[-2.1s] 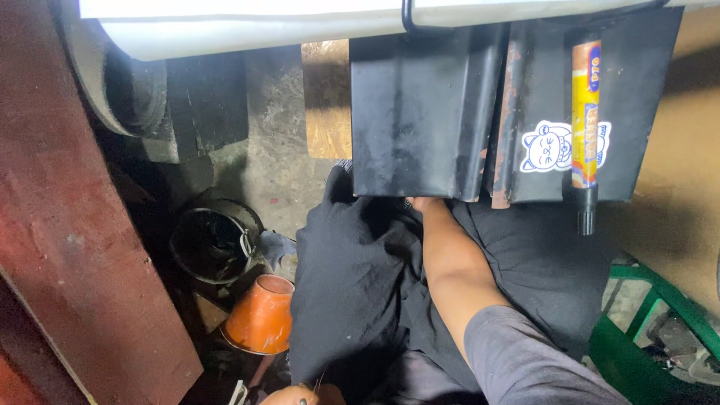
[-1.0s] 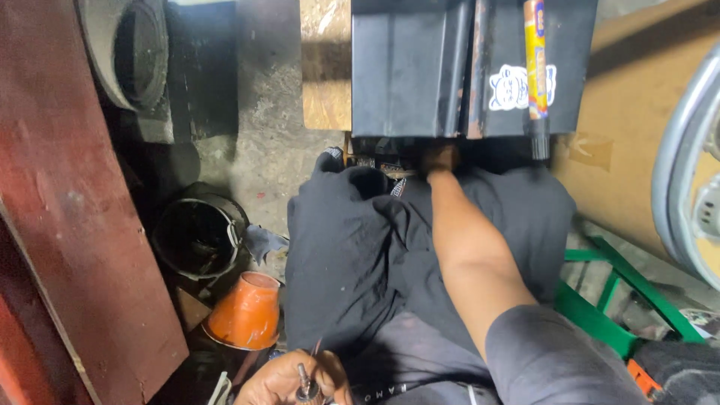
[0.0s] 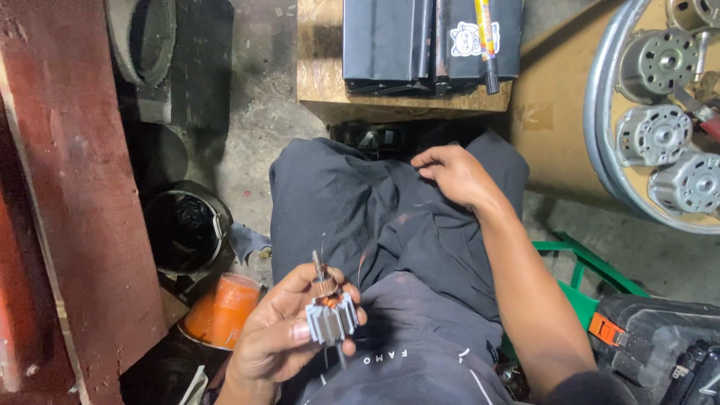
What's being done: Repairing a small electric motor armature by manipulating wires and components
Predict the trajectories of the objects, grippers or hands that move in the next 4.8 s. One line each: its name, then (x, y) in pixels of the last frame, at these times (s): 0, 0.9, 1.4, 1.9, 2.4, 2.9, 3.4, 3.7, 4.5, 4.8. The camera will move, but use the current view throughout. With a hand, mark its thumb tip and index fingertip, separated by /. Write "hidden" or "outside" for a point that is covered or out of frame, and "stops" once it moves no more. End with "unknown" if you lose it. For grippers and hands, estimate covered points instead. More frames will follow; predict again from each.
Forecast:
small motor armature: (331, 316) (347, 316) (304, 318) (282, 316) (292, 349) (304, 367) (324, 348) (350, 328) (353, 286) (353, 266)
left hand: (309, 329)/(330, 271) (324, 332)/(347, 268) (291, 318)/(316, 301) (226, 302)/(298, 301) (265, 355)/(297, 312) (277, 373)/(302, 320) (295, 362)/(335, 292) (329, 347)/(351, 277) (330, 312)/(347, 244) (332, 287)/(351, 232)
right hand: (427, 175)/(416, 165) (463, 238)/(440, 221) (387, 149)/(367, 143) (401, 154)/(402, 152) (421, 137)/(425, 137) (460, 115)/(455, 113) (522, 110)/(520, 91) (554, 131)/(567, 107) (406, 324)/(391, 312) (407, 339)/(385, 325)

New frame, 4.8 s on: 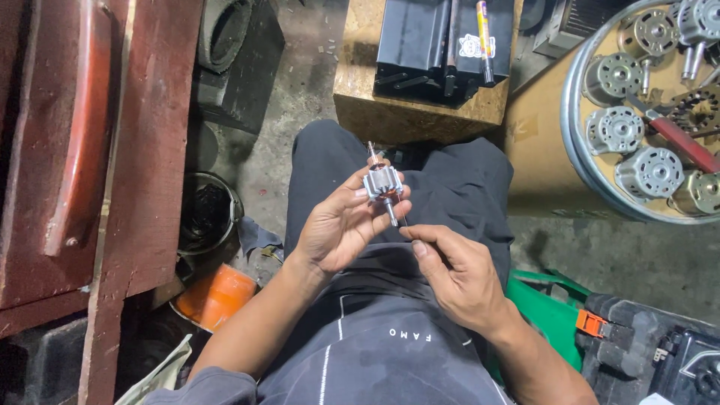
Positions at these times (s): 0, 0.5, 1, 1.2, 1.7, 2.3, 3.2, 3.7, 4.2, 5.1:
small motor armature: (382, 183) (390, 183) (397, 195) (399, 200) (401, 205) (400, 210) (401, 220) (398, 220) (392, 216) (393, 188)
thin copper wire: (405, 222) (407, 219) (414, 207) (414, 206) (413, 203) (412, 199) (421, 205) (423, 205) (421, 205) (414, 208)
left hand: (365, 193)/(384, 160) (371, 193)/(389, 170) (387, 195)/(398, 187) (393, 200)/(401, 192) (401, 208)/(404, 193) (408, 231)/(402, 185) (394, 239)/(407, 199) (387, 233)/(403, 195) (379, 226)/(397, 188) (376, 197)/(394, 171)
right hand: (420, 244)/(402, 234) (423, 240)/(406, 230) (432, 217)/(422, 210) (427, 196)/(415, 195) (423, 182)/(420, 183) (422, 194)/(424, 196) (429, 203)/(442, 213) (432, 204)/(444, 216) (430, 208)/(443, 219) (428, 218)/(417, 215)

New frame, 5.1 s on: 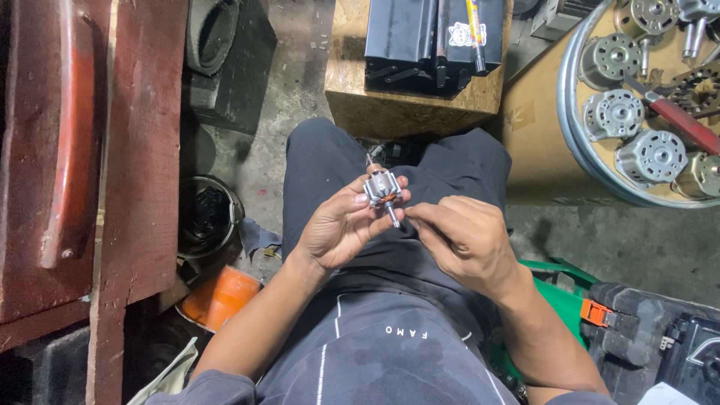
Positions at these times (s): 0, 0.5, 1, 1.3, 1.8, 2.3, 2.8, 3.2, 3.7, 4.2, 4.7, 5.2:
small motor armature: (381, 188) (388, 204) (393, 225) (394, 224) (392, 224) (390, 219) (397, 220) (397, 232) (392, 230) (390, 231) (385, 218) (387, 198)
thin copper wire: (402, 207) hidden hidden hidden hidden hidden (416, 208) (420, 208) (419, 211) (418, 210) (416, 226) (415, 227)
left hand: (364, 198)/(382, 170) (383, 202)/(385, 195) (395, 226)/(390, 207) (395, 224)/(390, 207) (394, 225)/(390, 204) (403, 237)/(389, 196) (395, 242)/(401, 196) (387, 250)/(399, 207) (379, 246)/(394, 203) (374, 242)/(392, 200) (366, 232)/(386, 185) (367, 212)/(390, 173)
right hand: (416, 216)/(405, 213) (412, 217)/(406, 213) (422, 218)/(418, 218) (428, 221)/(421, 222) (424, 213)/(420, 213) (415, 214)/(415, 214) (429, 211)/(441, 218) (429, 207)/(450, 221) (429, 211)/(449, 230) (426, 212)/(446, 228) (420, 226)/(440, 245) (417, 236)/(429, 246)

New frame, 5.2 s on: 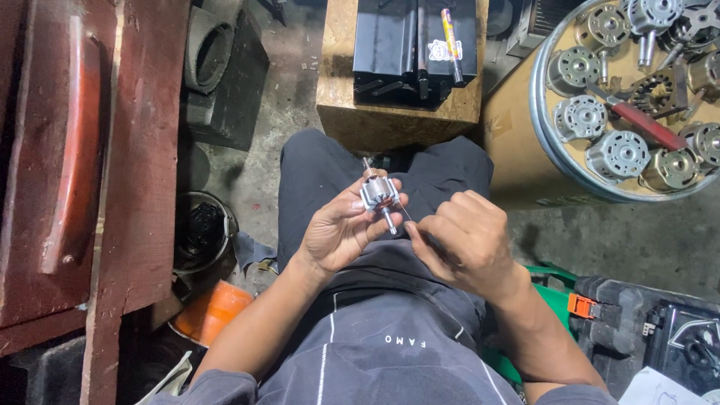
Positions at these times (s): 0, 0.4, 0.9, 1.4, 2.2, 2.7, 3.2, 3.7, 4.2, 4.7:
small motor armature: (379, 192) (382, 189) (386, 204) (389, 209) (389, 214) (388, 220) (386, 220) (379, 202) (378, 189) (378, 185)
thin copper wire: (405, 213) (401, 214) (399, 204) (398, 194) (403, 197) (411, 200) (409, 204) (401, 209) stops
left hand: (361, 205)/(381, 170) (363, 196)/(376, 179) (377, 199)/(381, 191) (387, 207)/(386, 192) (384, 234)/(393, 194) (379, 237)/(391, 199) (374, 234)/(385, 194) (364, 213)/(380, 174) (360, 203)/(377, 164) (361, 198)/(379, 169)
right hand: (407, 221)/(418, 230) (405, 221)/(414, 225) (407, 199)/(406, 204) (403, 189)/(407, 196) (418, 187)/(451, 205) (420, 193)/(453, 220) (418, 197)/(451, 227) (407, 208)/(433, 232) (408, 209)/(425, 230) (403, 207)/(422, 226)

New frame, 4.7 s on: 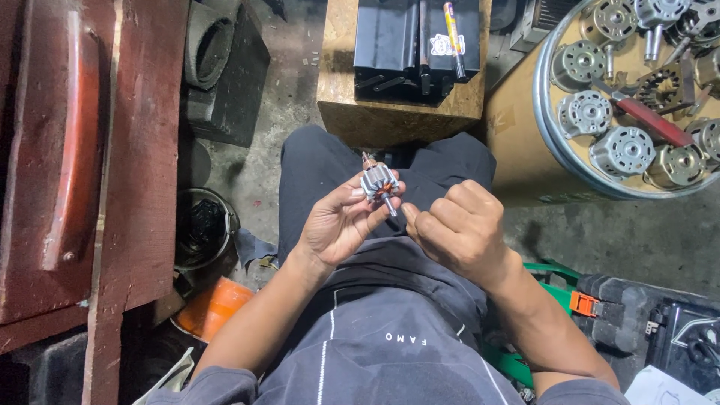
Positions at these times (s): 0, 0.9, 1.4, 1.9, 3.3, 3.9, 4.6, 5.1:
small motor armature: (378, 182) (384, 190) (393, 189) (389, 186) (390, 192) (389, 201) (385, 204) (381, 204)
thin copper wire: (397, 204) hidden hidden hidden (403, 180) (407, 183) stops
left hand: (361, 195)/(379, 166) (385, 184)/(384, 179) (395, 187)/(391, 174) (392, 182)/(387, 172) (390, 210)/(391, 173) (385, 218)/(389, 183) (380, 219)/(385, 179) (367, 214)/(381, 174)
right hand: (403, 204)/(422, 224) (406, 182)/(420, 194) (420, 179)/(431, 185) (413, 174)/(429, 184) (409, 175)/(429, 191) (414, 178)/(435, 193) (414, 182)/(435, 199) (416, 181)/(436, 203)

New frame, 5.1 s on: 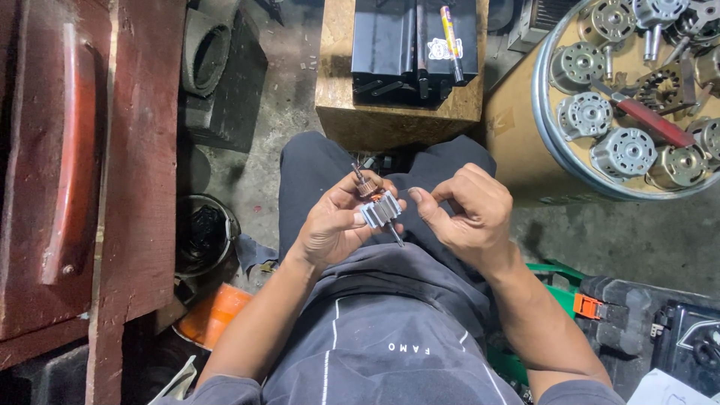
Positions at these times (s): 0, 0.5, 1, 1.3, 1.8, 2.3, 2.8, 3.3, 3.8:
small motor armature: (379, 208) (374, 204) (366, 182) (371, 182) (381, 195) (383, 200) (386, 203) (387, 210) (382, 210)
thin copper wire: (404, 190) (400, 200) (393, 197) (393, 200) (394, 196) (395, 192) (396, 188) (407, 187) (406, 190)
left hand: (365, 219)/(378, 179) (360, 215)/(375, 173) (351, 197)/(367, 163) (354, 192)/(369, 166) (376, 189)/(375, 185) (383, 195)/(381, 187) (386, 221)/(386, 184) (382, 229)/(386, 191) (375, 227)/(379, 186)
right hand: (413, 186)/(433, 206) (410, 196)/(429, 215) (405, 216)/(400, 207) (404, 208)/(401, 207) (403, 184)/(400, 189) (401, 180)/(403, 185) (405, 179)/(420, 187) (417, 179)/(439, 193) (417, 185)/(440, 200)

